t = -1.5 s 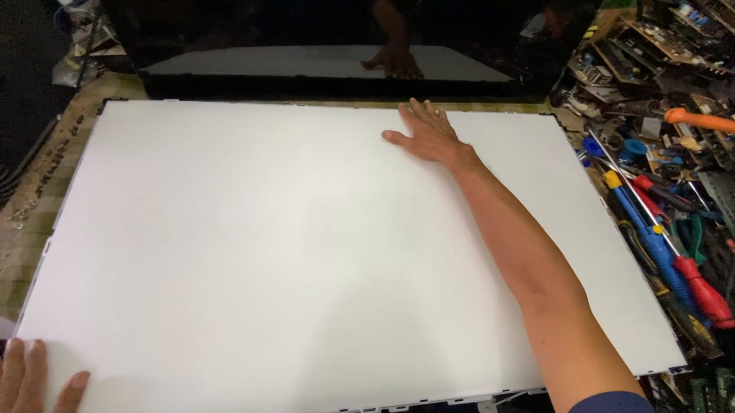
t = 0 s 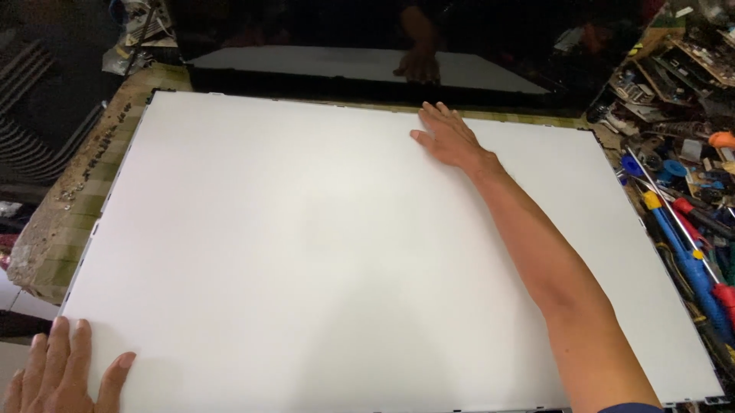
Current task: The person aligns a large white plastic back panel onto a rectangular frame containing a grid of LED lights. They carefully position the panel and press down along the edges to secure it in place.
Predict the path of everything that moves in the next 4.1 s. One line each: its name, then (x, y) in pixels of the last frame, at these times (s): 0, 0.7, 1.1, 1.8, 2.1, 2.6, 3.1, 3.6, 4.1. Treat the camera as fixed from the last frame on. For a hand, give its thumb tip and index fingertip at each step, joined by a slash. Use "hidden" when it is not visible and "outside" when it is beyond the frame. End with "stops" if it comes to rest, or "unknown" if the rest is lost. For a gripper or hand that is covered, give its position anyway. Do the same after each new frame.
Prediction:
right hand: (413, 132)/(420, 109) (304, 130)/(315, 101) (213, 130)/(220, 99) (201, 125)/(210, 96) (204, 122)/(216, 93) (158, 132)/(177, 98) (136, 145)/(161, 103) (159, 133)/(185, 101) (158, 132)/(187, 97)

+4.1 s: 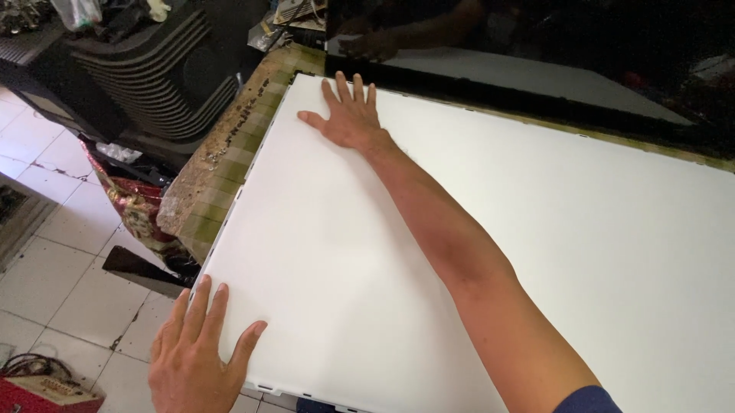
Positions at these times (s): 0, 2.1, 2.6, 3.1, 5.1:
large white plastic panel: (496, 243) (473, 244) (495, 251) (519, 256) (538, 300)
right hand: (301, 114)/(324, 83) (578, 161)/(587, 141) (577, 153)/(590, 147) (477, 154)/(486, 121) outside

